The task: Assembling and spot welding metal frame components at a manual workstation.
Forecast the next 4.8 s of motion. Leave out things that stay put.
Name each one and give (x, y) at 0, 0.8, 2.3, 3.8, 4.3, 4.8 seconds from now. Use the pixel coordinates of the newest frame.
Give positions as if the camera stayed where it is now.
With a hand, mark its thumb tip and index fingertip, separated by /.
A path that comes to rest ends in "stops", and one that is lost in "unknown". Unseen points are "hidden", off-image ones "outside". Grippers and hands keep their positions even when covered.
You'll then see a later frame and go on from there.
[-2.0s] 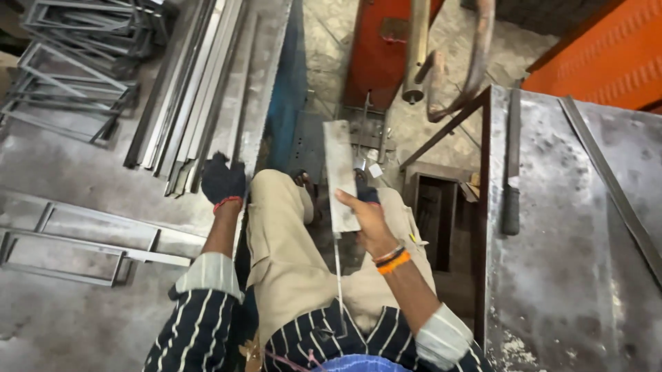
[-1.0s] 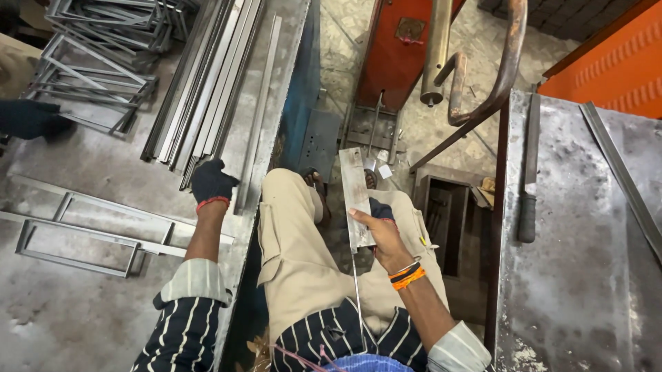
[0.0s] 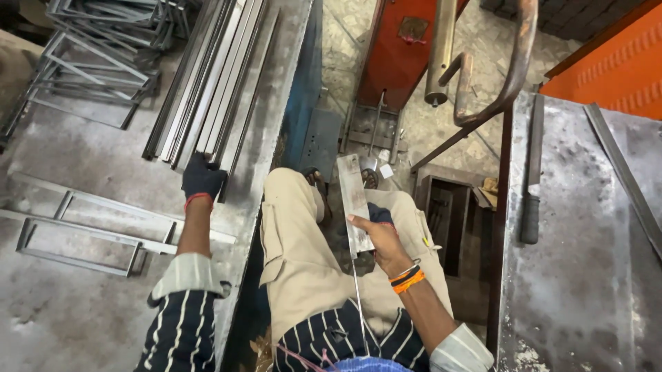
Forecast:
flat metal jig plate with rod: (355, 204) (354, 205) (366, 98) (313, 179) (311, 176) (329, 171)
long steel angle strip: hidden (252, 92) (354, 98) (313, 194) (310, 191) (327, 181)
rectangular metal frame with long rail: (83, 242) (83, 242) (83, 242) (82, 242) (129, 168) (284, 135)
left hand: (224, 172)/(209, 159) (230, 164)/(227, 169) (348, 192)/(360, 204) (124, 235)/(130, 230) (113, 142)/(102, 128) (253, 85)/(231, 49)
right hand: (350, 218)/(347, 220) (351, 219)/(348, 222) (360, 148)/(364, 140) (350, 210)/(339, 211) (350, 211)/(322, 234) (353, 223)/(322, 232)

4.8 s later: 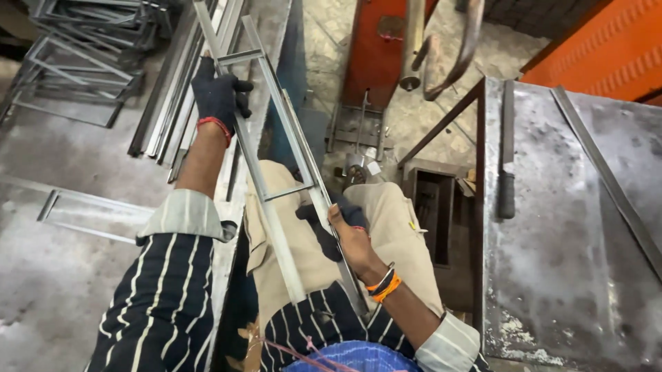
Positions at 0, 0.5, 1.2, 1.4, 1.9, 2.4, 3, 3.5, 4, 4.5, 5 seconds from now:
flat metal jig plate with rod: (307, 155) (361, 149) (451, 155) (449, 151) (443, 172) (456, 118) (475, 67) (464, 128) hidden hidden hidden
long steel angle strip: (306, 165) (358, 167) (445, 177) (443, 167) (440, 180) (447, 126) (463, 76) (450, 132) (425, 190) (422, 201) (422, 196)
rectangular metal frame with long rail: (265, 126) (349, 147) (505, 160) (508, 141) (503, 130) (498, 67) (491, 15) (495, 82) (494, 177) (477, 188) (466, 194)
left hand: (232, 80)/(209, 46) (301, 86)/(289, 59) (407, 149)/(407, 122) (411, 134)/(417, 106) (405, 148)/(402, 122) (416, 90)/(420, 88) (437, 45)/(436, 44) (417, 96)/(423, 99) (391, 166)/(397, 169) (389, 180)/(396, 168) (383, 176)/(392, 177)
right hand: (332, 204)/(303, 215) (381, 203)/(362, 204) (448, 232)/(430, 241) (444, 214)/(413, 222) (436, 231)/(416, 238) (451, 167)/(422, 174) (465, 117)/(444, 139) (455, 176)/(444, 161) (412, 253)/(396, 241) (406, 270)/(383, 265) (401, 265)/(389, 248)

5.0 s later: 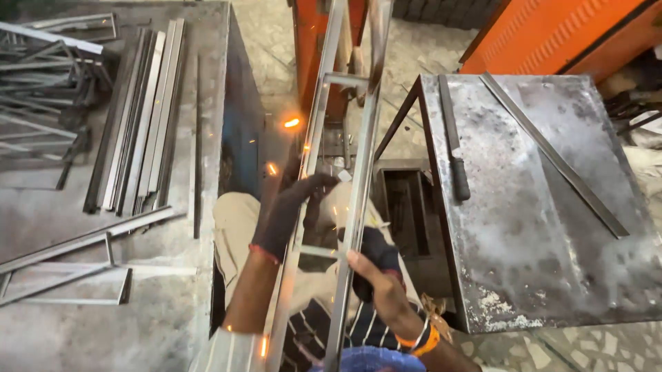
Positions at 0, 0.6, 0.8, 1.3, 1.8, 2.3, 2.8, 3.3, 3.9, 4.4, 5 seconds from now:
flat metal jig plate with rod: hidden (244, 175) (227, 254) (210, 207) (287, 190) (283, 200) (266, 166) (275, 125) (216, 191) (200, 199) (279, 179)
long steel angle strip: (195, 147) (195, 147) (195, 147) (195, 147) (177, 138) (214, 195) (240, 146) (269, 141) (207, 202) (195, 213) (279, 194)
long steel angle strip: (359, 186) (232, 175) (126, 221) (36, 356) (21, 357) (21, 357) hidden hidden hidden hidden hidden
rectangular metal frame with long rail: (333, 165) (97, 195) outside outside outside outside hidden hidden hidden hidden hidden
left hand: (315, 175)/(326, 174) (202, 176)/(201, 172) (117, 240)/(111, 243) (30, 360)/outside (182, 211)/(180, 212) (218, 206)/(235, 206) (242, 164)/(253, 163) (271, 186)/(279, 199) (180, 168)/(206, 179) (152, 180)/(181, 194) (60, 239)/(65, 240)
right hand: (355, 255)/(343, 242) (260, 211)/(282, 212) (254, 258)/(274, 265) (226, 238)/(212, 221) (288, 208)/(285, 205) (288, 220)/(284, 214) (272, 193)/(279, 194) (287, 158)/(283, 158) (259, 218)/(244, 239) (248, 215)/(239, 244) (319, 205)/(312, 204)

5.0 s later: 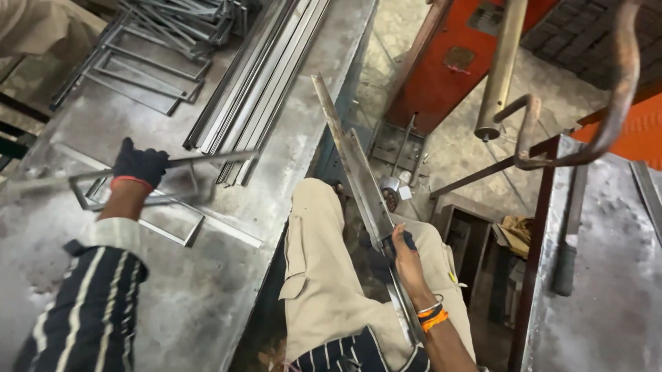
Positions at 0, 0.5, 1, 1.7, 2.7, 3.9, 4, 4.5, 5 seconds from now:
flat metal jig plate with rod: (369, 188) (369, 176) (402, 184) (517, 247) (548, 222) hidden hidden hidden hidden
long steel angle strip: (368, 207) (372, 201) (418, 221) (589, 333) (623, 253) (588, 148) (590, 159) (544, 274) (538, 298)
rectangular metal frame with long rail: (134, 184) (287, 147) (394, 183) (578, 281) outside outside outside (657, 290) outside
left hand: (158, 160)/(160, 161) (275, 104)/(266, 65) (358, 126)/(358, 101) (483, 234)/(471, 173) (514, 184)/(516, 161) (525, 107)/(528, 104) (530, 107)/(531, 103) (470, 211)/(475, 213) (456, 227)/(461, 225)
right hand: (401, 233)/(390, 226) (396, 228)/(376, 240) (416, 254)/(390, 255) (505, 323)/(474, 326) (532, 279)/(494, 267) (548, 186)/(520, 178) (557, 185)/(528, 178) (465, 307)/(451, 282) (465, 317)/(451, 288)

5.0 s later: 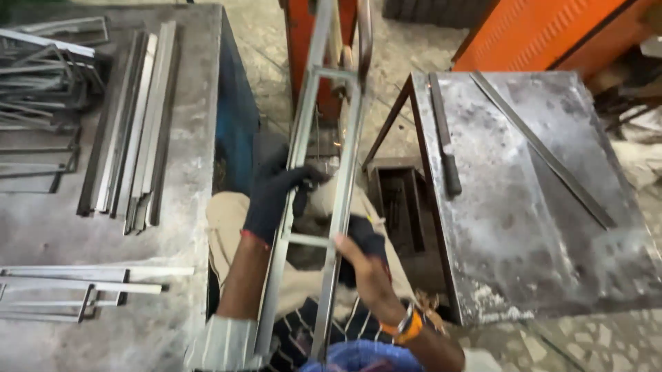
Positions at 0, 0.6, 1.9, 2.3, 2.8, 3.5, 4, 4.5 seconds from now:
flat metal jig plate with rod: hidden (217, 215) (242, 183) (242, 189) (245, 192) (251, 191) (256, 192) (258, 192)
long steel angle strip: (343, 186) (152, 189) outside outside hidden hidden hidden hidden
rectangular metal frame with long rail: (322, 157) (73, 212) outside outside outside hidden hidden hidden
bunch of long steel strips: (130, 124) (130, 124) (130, 124) (122, 132) (117, 129) (116, 122) (123, 127) (127, 129)
left hand: (303, 169)/(309, 166) (144, 194)/(139, 191) (140, 208)/(144, 209) (172, 209)/(172, 208) (160, 188)/(141, 183) (142, 197)/(141, 191) (172, 197)/(168, 194) (172, 182)/(166, 186)
right hand: (340, 236)/(332, 221) (244, 238)/(267, 238) (247, 205)/(243, 204) (245, 213)/(241, 214) (247, 212)/(243, 214) (252, 210)/(248, 211) (255, 212)/(255, 208) (258, 212)/(258, 211)

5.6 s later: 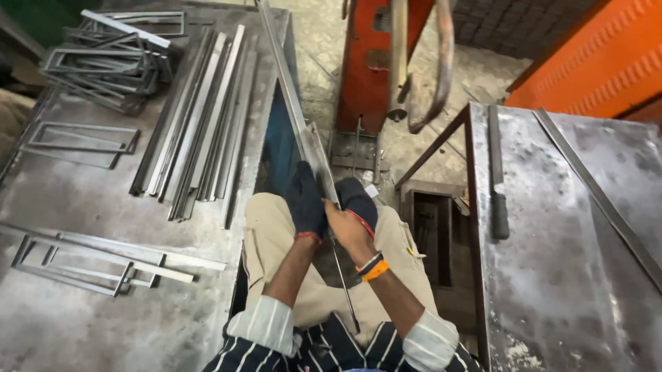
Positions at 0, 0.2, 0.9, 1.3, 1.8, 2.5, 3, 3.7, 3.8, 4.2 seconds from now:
flat metal jig plate with rod: (323, 167) (327, 139) (339, 141) (346, 135) (254, 169) (293, 190) (298, 174) (352, 169) (362, 168) (434, 194)
long steel angle strip: (293, 103) (316, 117) (335, 145) (340, 148) (255, 185) (301, 209) (295, 187) (351, 185) (358, 187) (427, 210)
rectangular metal frame with long rail: (72, 263) (72, 263) (72, 263) (72, 263) (72, 263) (68, 280) (135, 151) (319, 162) (328, 161) (393, 169)
left hand: (306, 169)/(314, 180) (326, 191)/(335, 184) (330, 123)/(335, 123) (337, 125)/(341, 126) (228, 154)/(250, 162) (96, 260)/(104, 254) (78, 107)/(39, 82) (299, 121)/(294, 101) (308, 117)/(309, 110) (386, 186)/(370, 141)
right hand: (325, 196)/(333, 197) (331, 176)/(333, 192) (353, 191)/(343, 180) (355, 176)/(360, 200) (297, 201)/(282, 220) (332, 218)/(326, 229) (331, 216)/(327, 227) (372, 223)/(362, 209) (379, 227)/(363, 223) (435, 266)/(413, 250)

